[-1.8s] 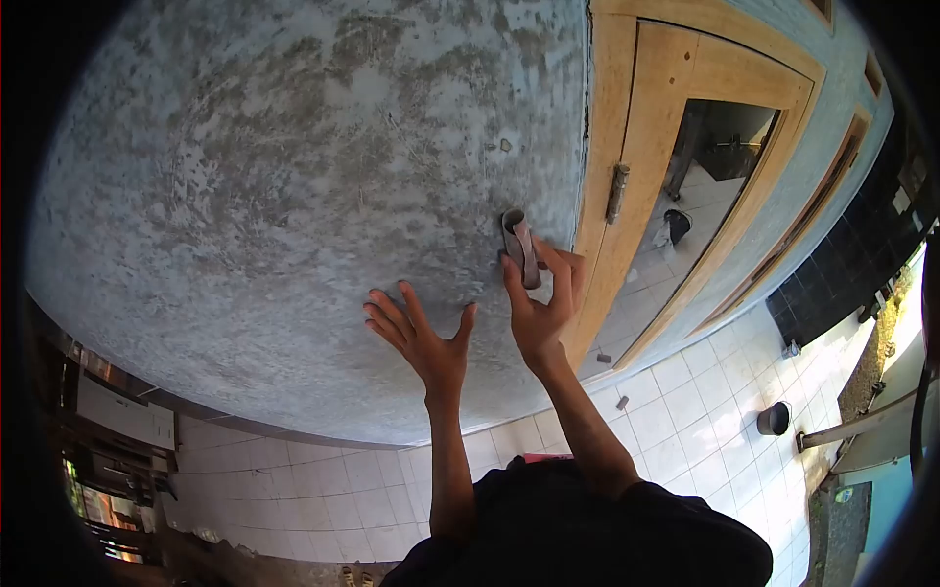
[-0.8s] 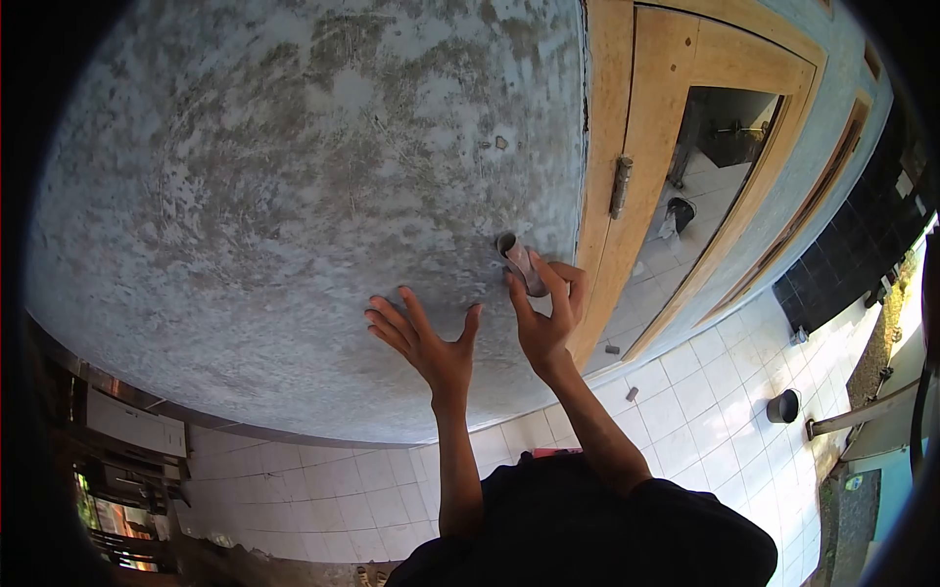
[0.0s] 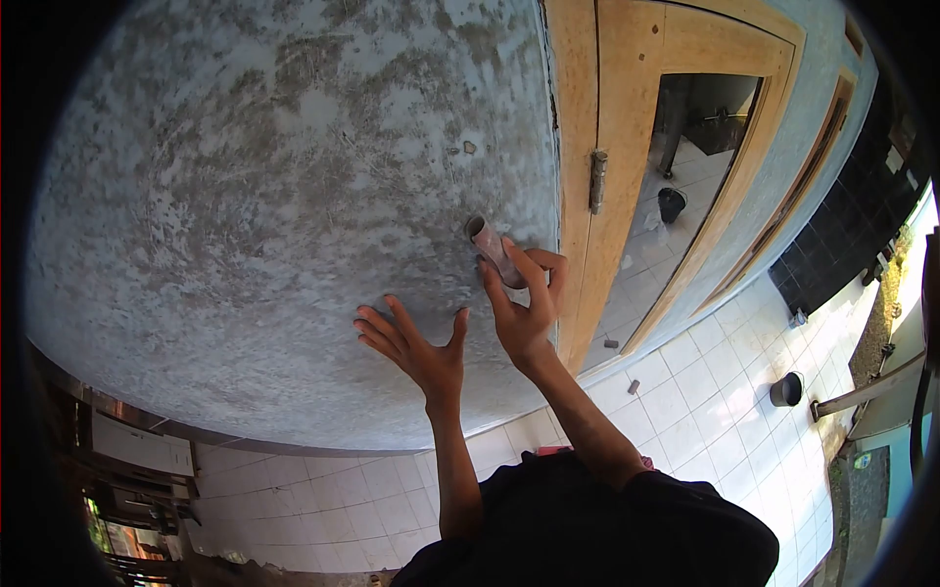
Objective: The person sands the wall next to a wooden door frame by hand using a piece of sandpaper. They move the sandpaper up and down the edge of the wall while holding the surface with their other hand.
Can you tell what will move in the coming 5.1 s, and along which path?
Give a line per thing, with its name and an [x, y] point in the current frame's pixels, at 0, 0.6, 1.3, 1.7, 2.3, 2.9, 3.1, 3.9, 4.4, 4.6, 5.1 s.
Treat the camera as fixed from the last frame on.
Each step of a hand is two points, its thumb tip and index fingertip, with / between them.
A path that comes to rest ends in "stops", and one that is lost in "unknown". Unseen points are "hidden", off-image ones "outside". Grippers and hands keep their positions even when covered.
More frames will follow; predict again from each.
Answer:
rolled piece of sandpaper: [495, 251] [519, 278] [553, 245] [561, 239] [555, 274] [559, 260] [557, 258] [563, 246] [553, 258] [551, 278] [558, 259]
right hand: [490, 273]/[510, 244] [510, 291]/[529, 267] [541, 258]/[567, 239] [548, 253]/[575, 233] [543, 283]/[565, 267] [548, 272]/[570, 256] [547, 270]/[569, 254] [550, 256]/[575, 244] [543, 270]/[565, 254] [541, 284]/[563, 269] [547, 270]/[570, 252]

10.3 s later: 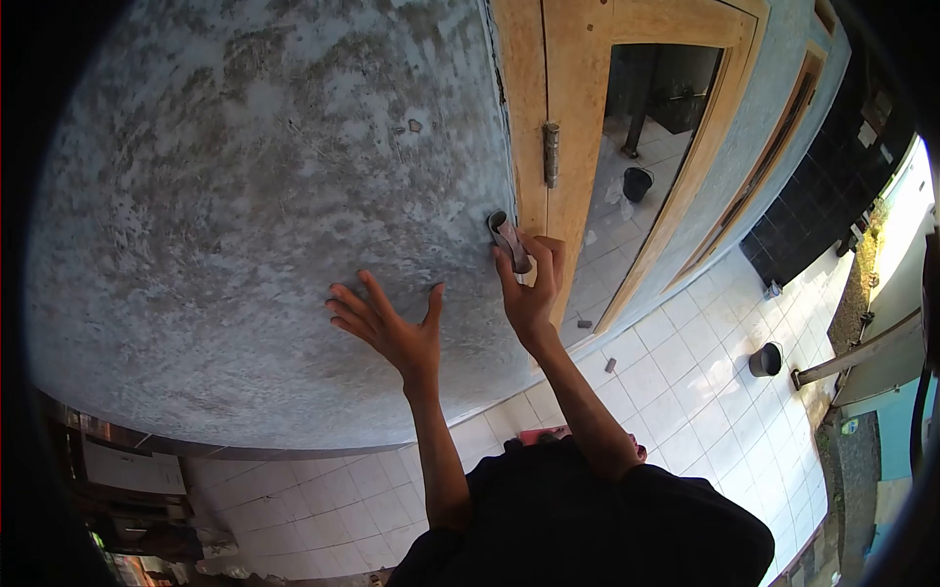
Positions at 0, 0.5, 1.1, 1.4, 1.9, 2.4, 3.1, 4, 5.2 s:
rolled piece of sandpaper: [508, 242] [512, 242] [508, 237] [500, 236] [508, 240] [487, 225] [483, 253] [475, 255] [485, 238]
right hand: [499, 258]/[520, 238] [501, 256]/[524, 235] [495, 246]/[513, 222] [491, 249]/[509, 225] [497, 252]/[513, 227] [480, 248]/[496, 219] [485, 266]/[491, 240] [498, 266]/[482, 247] [491, 251]/[488, 229]

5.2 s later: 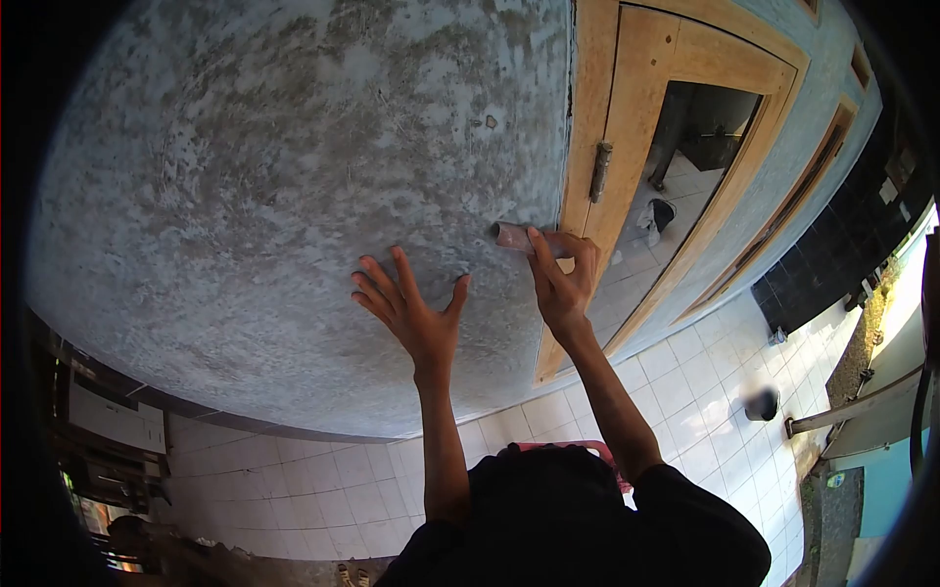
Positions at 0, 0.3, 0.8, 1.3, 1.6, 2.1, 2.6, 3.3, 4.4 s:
rolled piece of sandpaper: [527, 241] [528, 247] [513, 246] [506, 231] [510, 245] [525, 231] [534, 217] [510, 252] [495, 242]
right hand: [530, 254]/[533, 232] [529, 258]/[533, 236] [524, 260]/[520, 237] [518, 251]/[516, 225] [517, 256]/[518, 234] [526, 247]/[529, 223] [531, 235]/[542, 211] [509, 262]/[520, 240] [492, 262]/[506, 238]

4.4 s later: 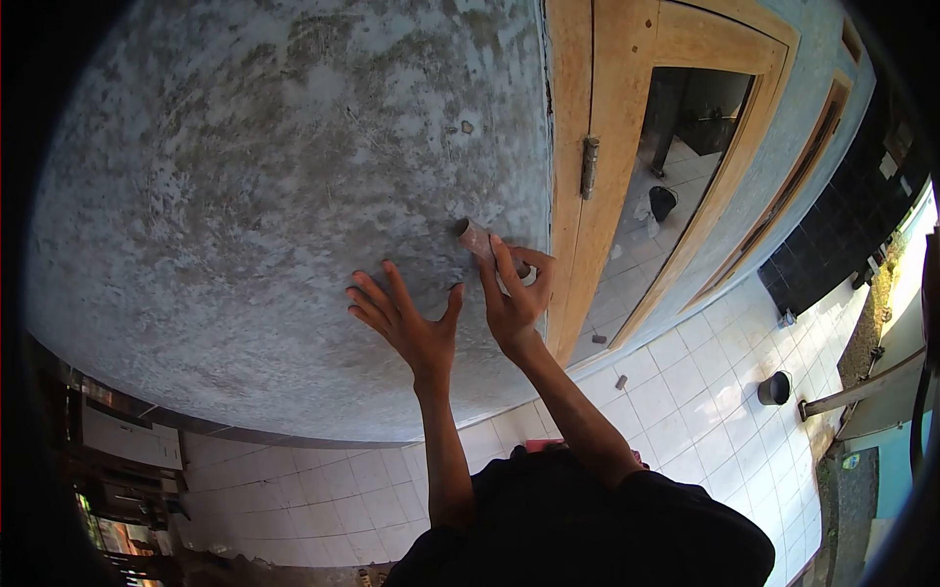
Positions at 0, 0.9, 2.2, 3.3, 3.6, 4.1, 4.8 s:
rolled piece of sandpaper: [486, 247] [485, 267] [499, 276] [484, 264] [491, 264] [516, 257] [548, 267]
right hand: [485, 266]/[496, 242] [482, 279]/[492, 257] [495, 286]/[500, 264] [492, 282]/[496, 258] [491, 281]/[496, 256] [508, 273]/[524, 250] [537, 273]/[560, 253]

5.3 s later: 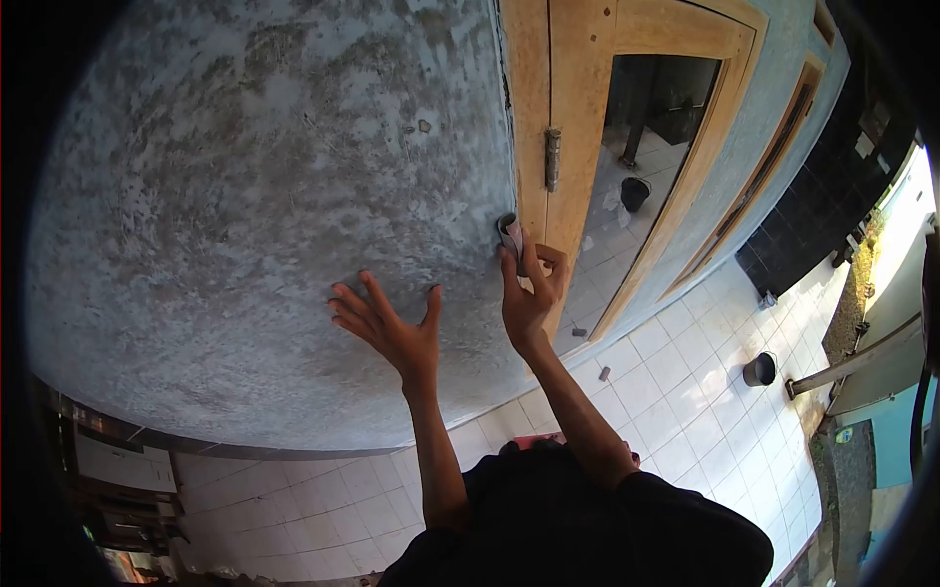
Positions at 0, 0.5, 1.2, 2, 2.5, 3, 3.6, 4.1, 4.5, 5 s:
rolled piece of sandpaper: [513, 244] [510, 222] [512, 232] [513, 239] [519, 224] [514, 210] [504, 243] [508, 252] [505, 249] [504, 240]
right hand: [504, 259]/[525, 235] [501, 240]/[524, 214] [502, 243]/[525, 217] [503, 247]/[524, 221] [508, 237]/[529, 212] [501, 227]/[526, 201] [494, 254]/[513, 230] [497, 260]/[515, 236] [497, 257]/[516, 233] [495, 246]/[515, 220]

